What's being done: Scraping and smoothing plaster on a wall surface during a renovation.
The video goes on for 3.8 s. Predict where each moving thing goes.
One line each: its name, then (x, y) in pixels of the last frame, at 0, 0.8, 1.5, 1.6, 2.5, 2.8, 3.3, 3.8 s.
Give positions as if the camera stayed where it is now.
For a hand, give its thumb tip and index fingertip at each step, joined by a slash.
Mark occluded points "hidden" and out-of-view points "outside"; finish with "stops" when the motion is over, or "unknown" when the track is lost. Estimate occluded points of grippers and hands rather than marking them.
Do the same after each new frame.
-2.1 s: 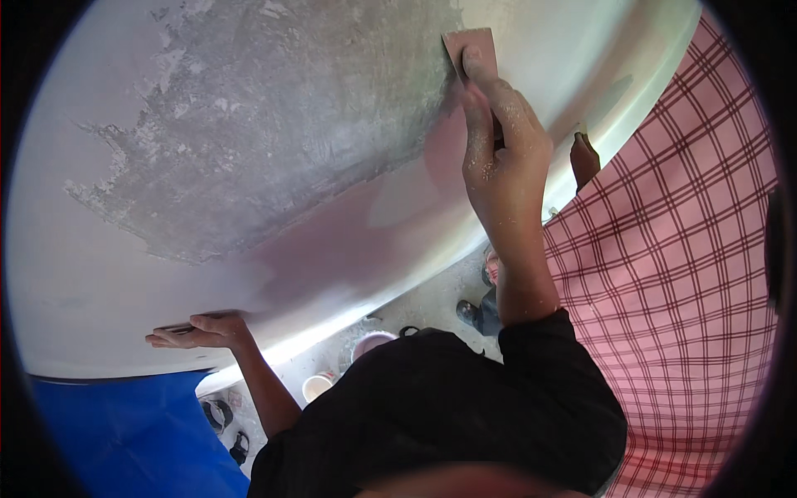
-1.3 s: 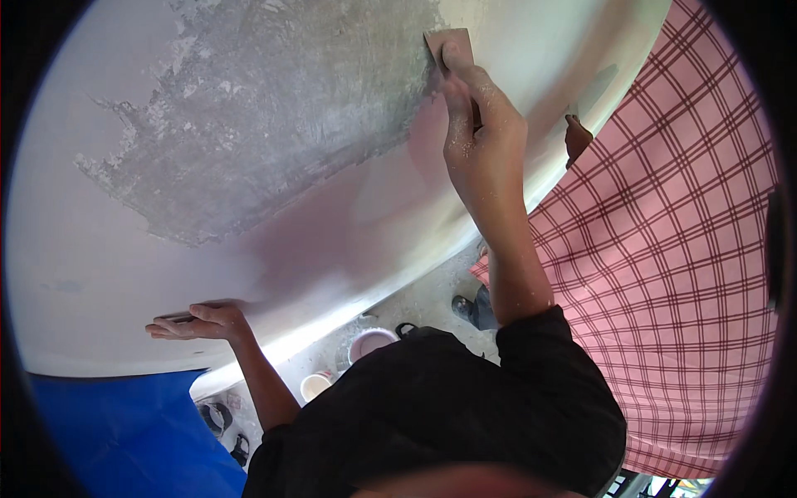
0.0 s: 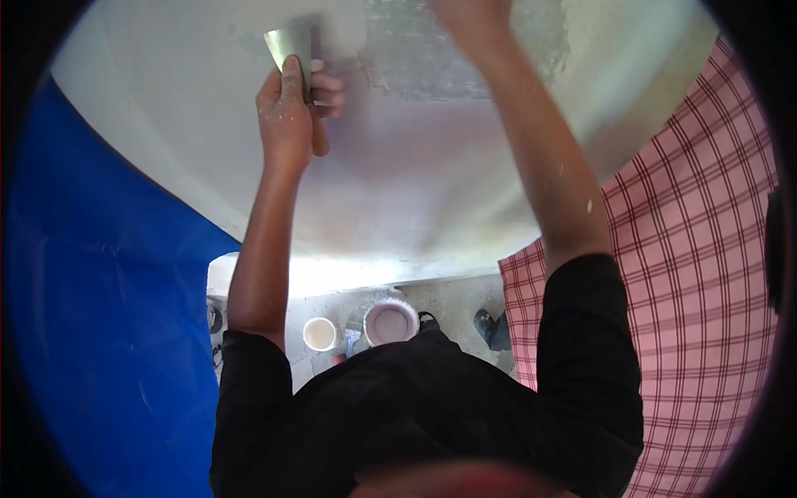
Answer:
putty knife with wooden handle: (303, 82) (357, 85) (360, 62) (356, 58) (389, 54) (383, 46) (372, 35) (363, 37)
left hand: (286, 57)/(320, 66) (357, 57)/(362, 72) (360, 34)/(370, 45) (360, 34)/(369, 43) (396, 24)/(399, 41) (384, 15)/(391, 35) (376, 3)/(386, 24) (369, 9)/(375, 31)

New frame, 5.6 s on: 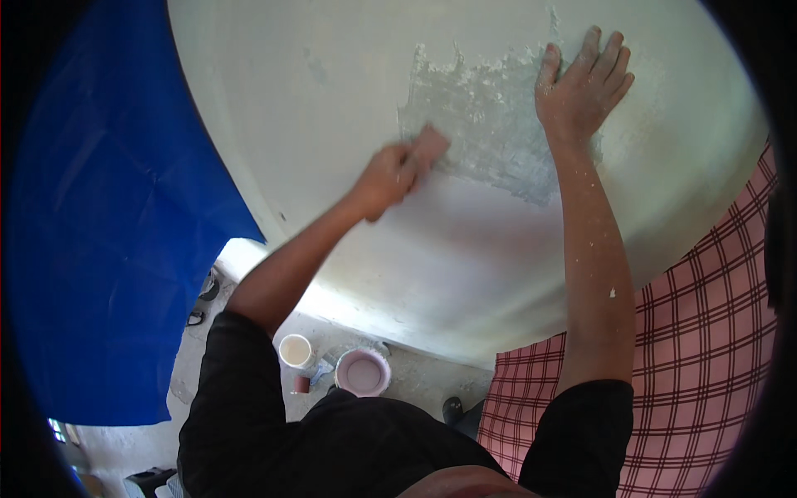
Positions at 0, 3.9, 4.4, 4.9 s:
putty knife with wooden handle: (408, 167) (421, 149) (417, 221) (423, 209)
right hand: (550, 47)/(596, 30) (417, 159)/(421, 130) (414, 204)/(414, 213) (427, 182)/(420, 206)

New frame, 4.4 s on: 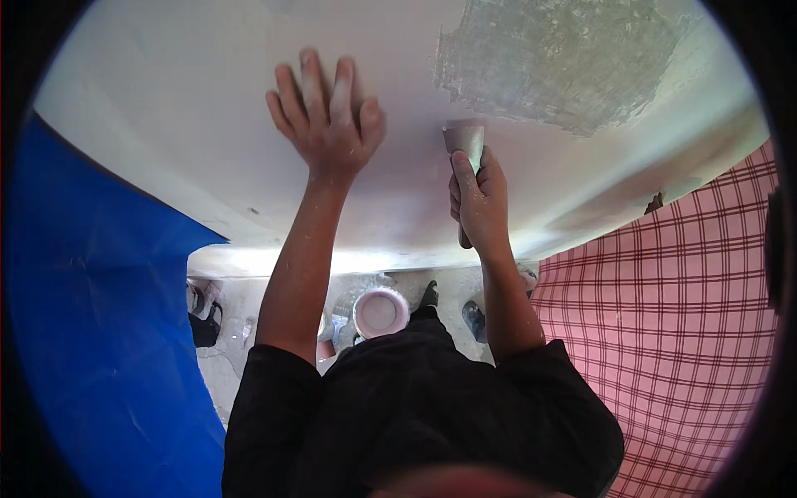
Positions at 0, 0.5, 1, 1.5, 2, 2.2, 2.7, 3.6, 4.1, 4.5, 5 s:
putty knife with wooden handle: (466, 174) (468, 157) (453, 160) (467, 203) (549, 230) (565, 219) (596, 186) (594, 54) (588, 52) (587, 51) (587, 31)
left hand: (375, 96)/(352, 58) (372, 115)/(346, 78) (364, 122)/(335, 85) (358, 136)/(320, 103) (521, 121)/(476, 69) (577, 107)/(568, 52) (555, 55)/(572, 3) (319, 133)/(287, 94) (322, 126)/(295, 91) (329, 171)/(304, 134) (349, 191)/(323, 151)
right hand: (458, 154)/(457, 164) (466, 123)/(461, 153) (456, 125)/(445, 149) (464, 179)/(458, 191) (550, 218)/(543, 219) (567, 208)/(560, 212) (604, 182)/(593, 165) (579, 54)/(588, 32) (571, 46)/(583, 27) (570, 46)/(582, 32) (579, 23)/(590, 9)

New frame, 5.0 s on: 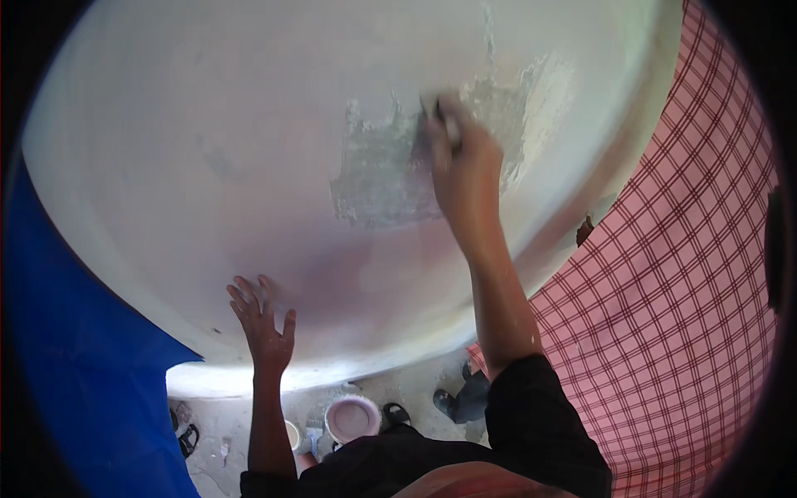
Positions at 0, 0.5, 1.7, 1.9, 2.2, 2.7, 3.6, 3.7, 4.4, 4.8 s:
putty knife with wooden handle: (447, 127) (442, 117) (467, 166) (481, 174) (455, 210) (439, 176) (466, 167) (466, 166) (468, 162) (466, 159)
left hand: (293, 309)/(265, 277) (290, 315)/(262, 281) (309, 346)/(288, 319) (328, 327)/(315, 300) (412, 258)/(409, 243) (435, 128)/(440, 157) (444, 113)/(461, 144) (442, 113)/(460, 143) (450, 112)/(465, 139) (445, 108)/(464, 132)
right hand: (438, 123)/(448, 104) (430, 108)/(439, 96) (461, 132)/(465, 126) (486, 134)/(482, 138) (459, 167)/(451, 177) (478, 174)/(471, 161) (482, 203)/(481, 174) (480, 205)/(479, 175) (481, 199)/(475, 178) (477, 196)/(470, 177)

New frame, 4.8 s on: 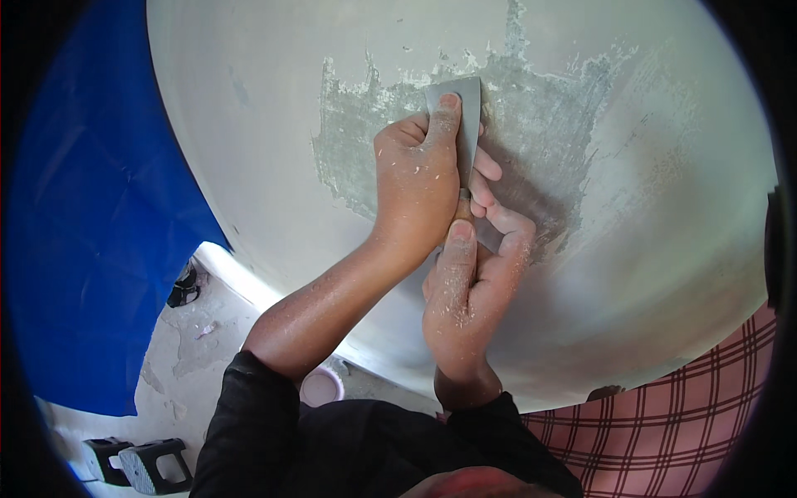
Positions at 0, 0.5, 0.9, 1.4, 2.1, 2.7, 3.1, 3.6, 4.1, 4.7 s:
putty knife with wooden handle: (463, 178) (458, 174) (463, 188) (473, 173) (440, 210) (369, 273) (389, 257) (334, 237) (325, 219) (328, 216)
left hand: (450, 96)/(480, 142) (446, 96)/(475, 146) (456, 102)/(483, 145) (460, 89)/(488, 139) (453, 130)/(466, 153) (322, 116)/(342, 128) (299, 113)/(300, 87) (282, 182)/(282, 150) (283, 201)/(282, 169) (317, 94)/(323, 60)
right hand: (453, 233)/(472, 209) (450, 225)/(469, 199) (455, 233)/(481, 207) (468, 220)/(482, 202) (450, 255)/(454, 238) (356, 296)/(362, 286) (359, 267)/(406, 245) (329, 216)/(340, 214) (332, 185)/(331, 207) (332, 185)/(336, 196)

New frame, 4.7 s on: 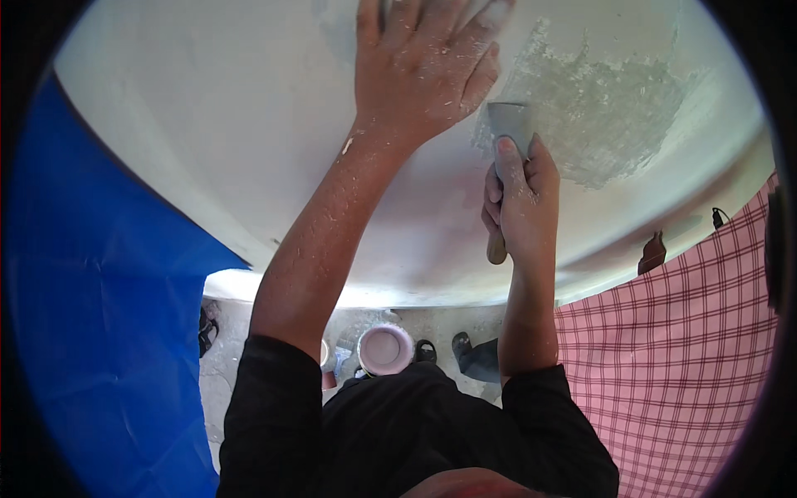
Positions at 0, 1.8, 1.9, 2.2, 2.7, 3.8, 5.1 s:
putty knife with wooden handle: (506, 174) (514, 164) (514, 164) (515, 170) (505, 164) (535, 165) (493, 139)
left hand: (489, 36)/outside (481, 31)/outside (480, 31)/outside (493, 32)/outside (489, 9)/outside (522, 35)/outside (457, 27)/outside
right hand: (506, 140)/(501, 151) (517, 124)/(517, 158) (516, 126)/(516, 159) (518, 121)/(514, 152) (510, 111)/(509, 148) (550, 105)/(543, 143) (500, 90)/(492, 123)

